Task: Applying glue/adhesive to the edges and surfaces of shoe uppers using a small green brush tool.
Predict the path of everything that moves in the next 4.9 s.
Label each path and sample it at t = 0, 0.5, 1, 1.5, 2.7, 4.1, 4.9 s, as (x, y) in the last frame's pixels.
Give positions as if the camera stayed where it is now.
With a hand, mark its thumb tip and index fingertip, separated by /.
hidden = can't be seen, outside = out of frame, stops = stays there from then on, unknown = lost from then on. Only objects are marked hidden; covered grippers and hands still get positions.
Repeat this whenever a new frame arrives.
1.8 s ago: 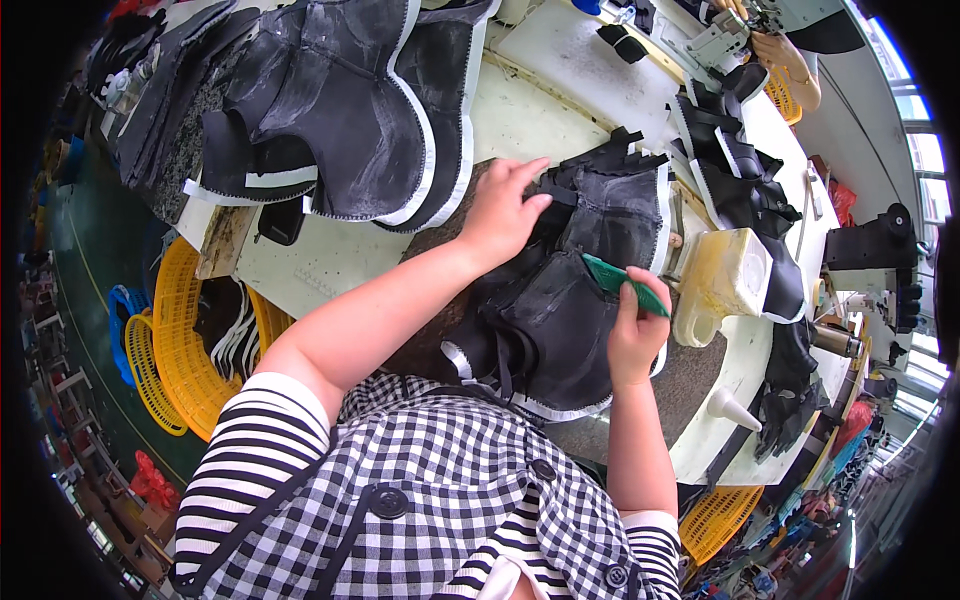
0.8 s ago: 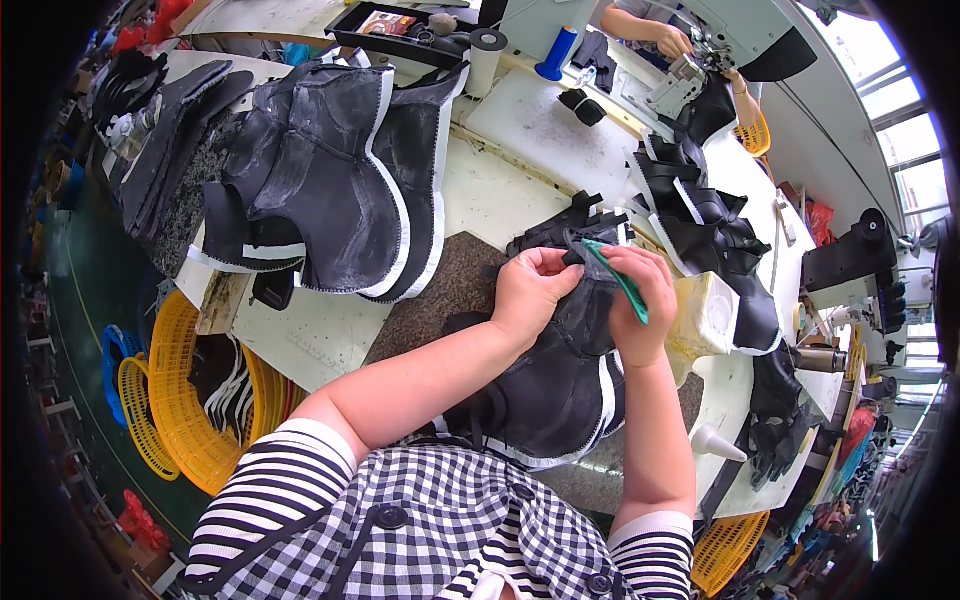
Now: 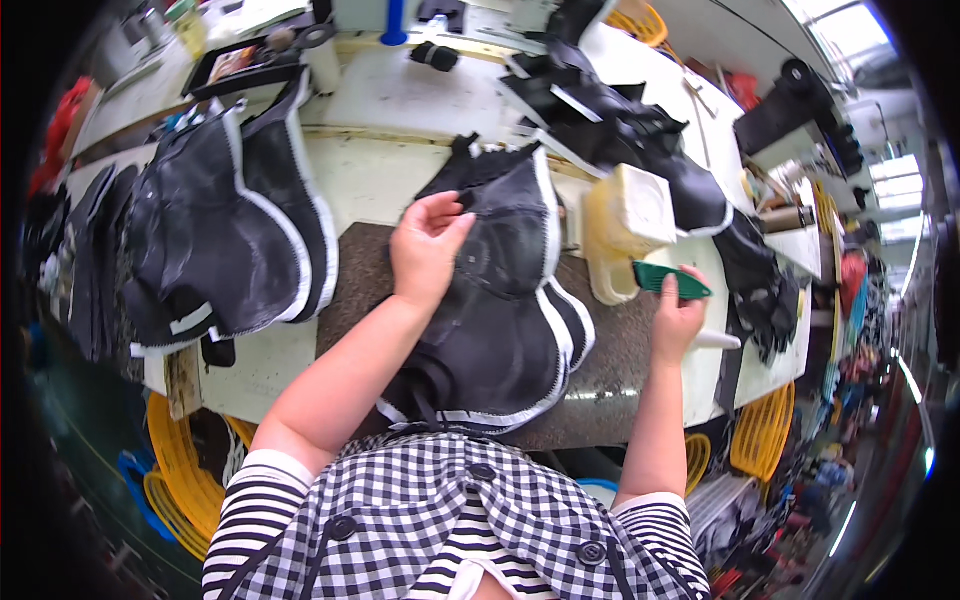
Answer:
green glue brush: (669, 280) (645, 297) (670, 274) (566, 201) (545, 231) (673, 286) (508, 174)
black shoe upper with white trim: (487, 297) (476, 294) (498, 299) (508, 301) (494, 295) (246, 203) (245, 202)
left hand: (470, 217)/(457, 196) (456, 212)/(450, 196) (480, 203)/(475, 197) (508, 211)/(504, 205) (465, 328)/(440, 295) (198, 215)/(172, 184) (486, 264)/(455, 210)
right hand: (672, 274)/(682, 266) (652, 288)/(663, 280) (675, 268)/(688, 261) (573, 204)/(564, 189) (549, 229)/(561, 214) (683, 290)/(687, 277) (511, 174)/(509, 154)

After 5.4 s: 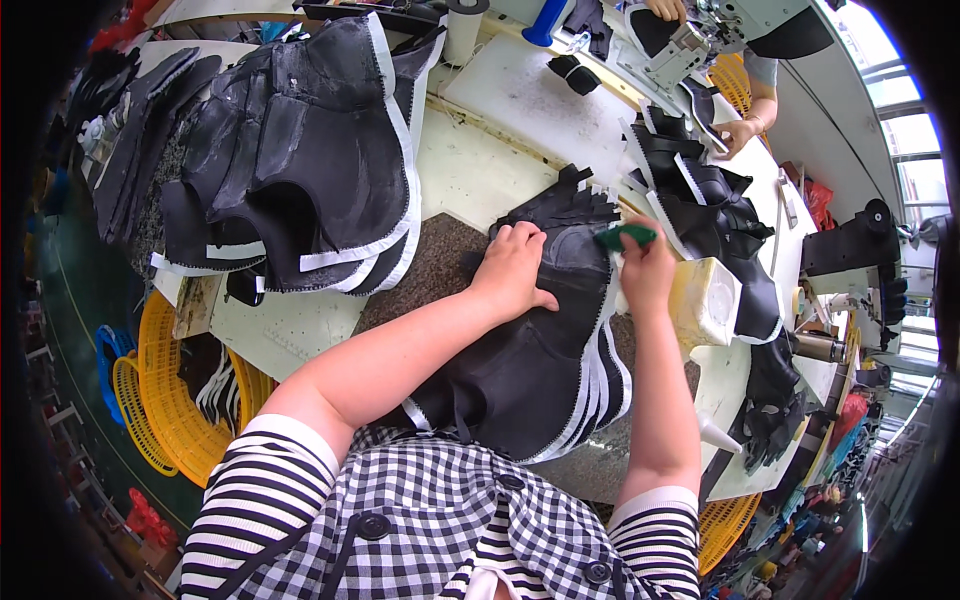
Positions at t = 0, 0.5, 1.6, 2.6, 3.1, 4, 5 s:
green glue brush: (624, 237) (710, 369) (586, 286) (591, 352) (542, 449) (521, 432) (526, 447)
left hand: (552, 301)/(542, 236) (529, 307)/(543, 239) (515, 313)/(539, 242) (515, 305)/(537, 240) (505, 380)/(519, 312) (434, 369)/(496, 366) (449, 377)/(497, 358)
right hand: (630, 239)/(638, 227) (711, 366)/(724, 362) (596, 281)/(591, 273) (593, 352)/(600, 347) (540, 446)/(550, 442) (532, 427)/(528, 420) (537, 445)/(532, 444)

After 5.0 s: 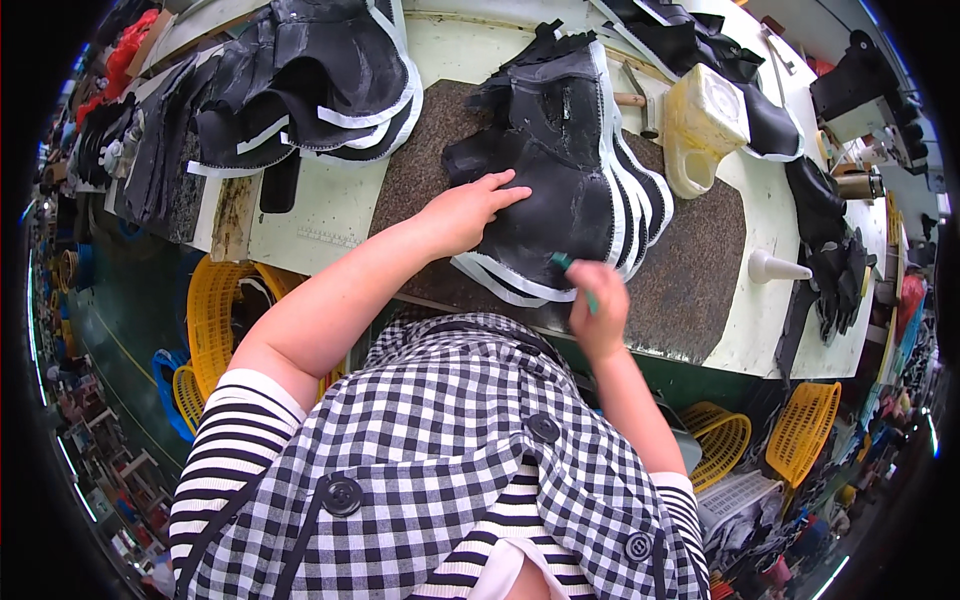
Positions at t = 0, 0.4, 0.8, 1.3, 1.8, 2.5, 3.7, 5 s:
green glue brush: (576, 279) (598, 231) (600, 141) (679, 198) (733, 207) (556, 61) (556, 134) (517, 203)
left hand: (481, 222)/(524, 192) (483, 225)/(528, 193) (484, 234)/(530, 200) (498, 198)/(507, 165) (509, 86)/(508, 96) (514, 109)/(520, 116) (515, 91)/(510, 98) unknown
right hand: (587, 277)/(580, 270) (598, 238)/(587, 220) (605, 146)/(598, 129) (681, 193)/(689, 183) (739, 195)/(750, 193) (556, 54)/(559, 42) (557, 129)/(554, 116) (531, 205)/(515, 193)

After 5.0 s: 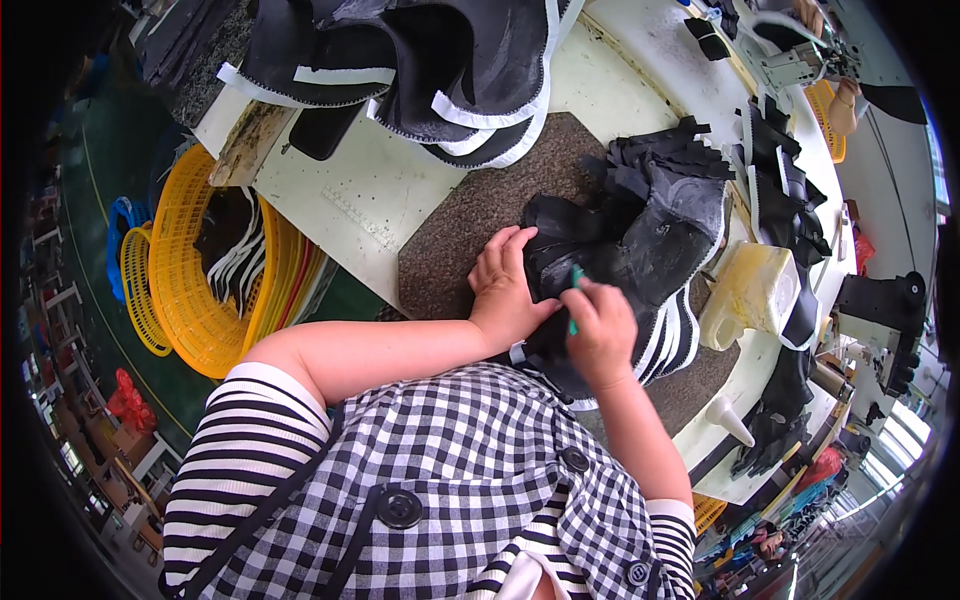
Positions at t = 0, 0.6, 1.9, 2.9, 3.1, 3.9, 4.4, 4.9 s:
green glue brush: (574, 297) (695, 233) (713, 210) (714, 371) (734, 370) (736, 366) (730, 348) (726, 367)
black shoe upper with white trim: hidden (624, 273) (609, 266) (639, 273) (693, 260) outside (467, 3) (467, 3)
right hand: (585, 303)/(580, 290) (696, 238)/(708, 229) (706, 213)/(716, 193) (718, 374)/(725, 372) (739, 382)/(744, 373) (741, 376)/(749, 372) (733, 347)/(744, 344) (730, 361)/(738, 362)

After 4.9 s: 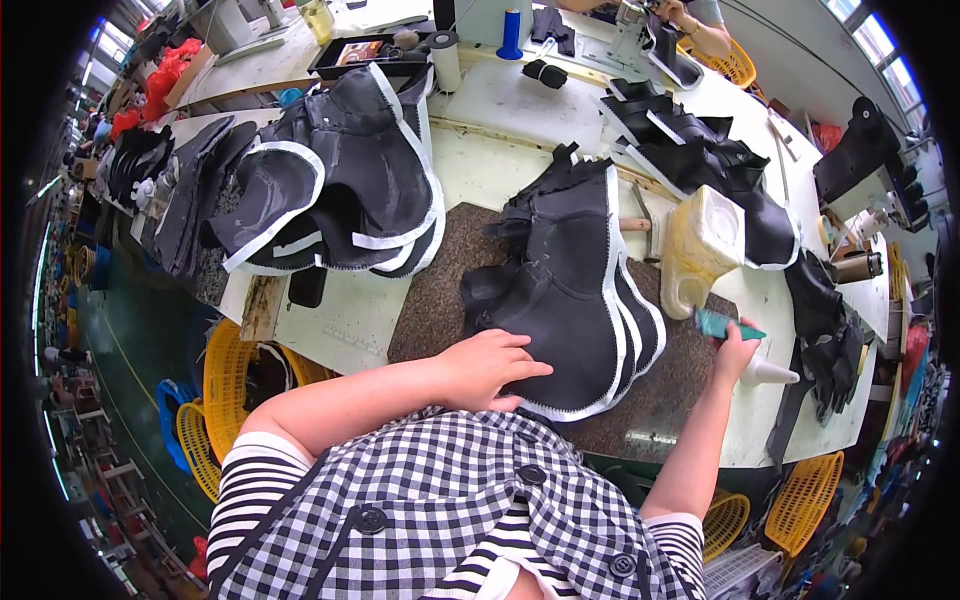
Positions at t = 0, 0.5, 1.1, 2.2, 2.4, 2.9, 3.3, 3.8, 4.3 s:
green glue brush: (729, 327) (657, 206) (608, 181) (612, 282) (615, 289) (706, 304) (626, 235) (596, 257) (608, 364)
left hand: (519, 391)/(538, 370) (562, 263)/(578, 216) (568, 264)/(553, 217) (555, 264)/(551, 215) (553, 263)/(550, 215) (547, 271)/(544, 202) (542, 303)/(552, 220) stops
right hand: (729, 319)/(739, 315) (661, 195)/(674, 189) (601, 186)/(603, 172) (613, 282)/(607, 269) (624, 286)/(621, 278) (713, 301)/(724, 299) (632, 238)/(640, 227) (607, 260)/(606, 248) (617, 354)/(616, 343)

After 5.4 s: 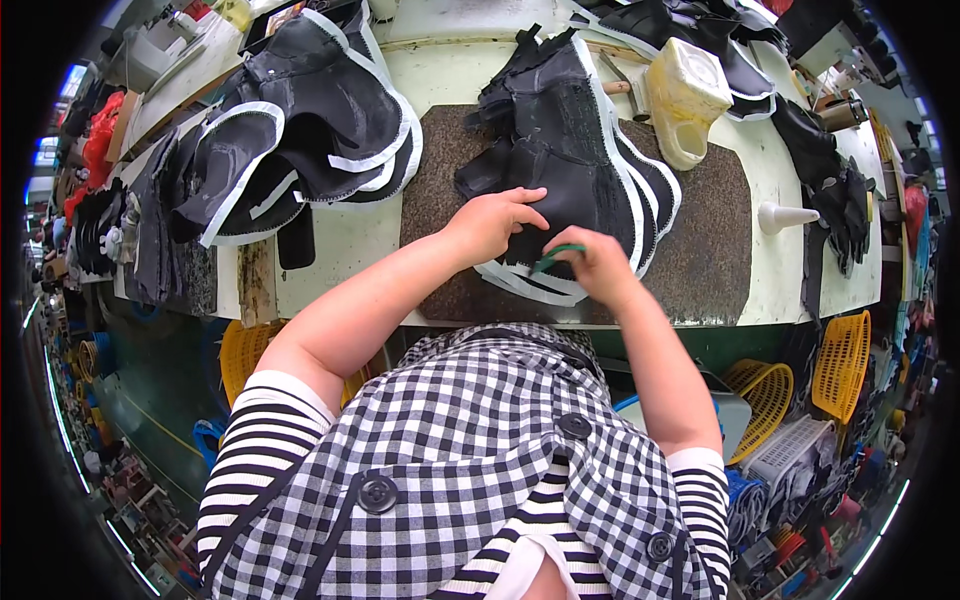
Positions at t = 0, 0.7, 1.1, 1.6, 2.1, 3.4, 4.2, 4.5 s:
green glue brush: (557, 256) (590, 272) (621, 280) (615, 244) (670, 137) (542, 70) (571, 100) (561, 134)
left hand: (508, 231)/(542, 225) (513, 228)/(537, 224) (511, 227)/(536, 223) (519, 232)/(539, 226) (525, 245)/(542, 236) (512, 115)/(512, 120) (499, 117)/(499, 122) (502, 191)/(495, 202)
right hand: (566, 252)/(559, 245) (604, 267)/(602, 253) (620, 287)/(620, 278) (612, 260)/(609, 254) (677, 137)/(682, 128) (540, 61)/(542, 48) (566, 93)/(569, 79) (561, 130)/(564, 115)

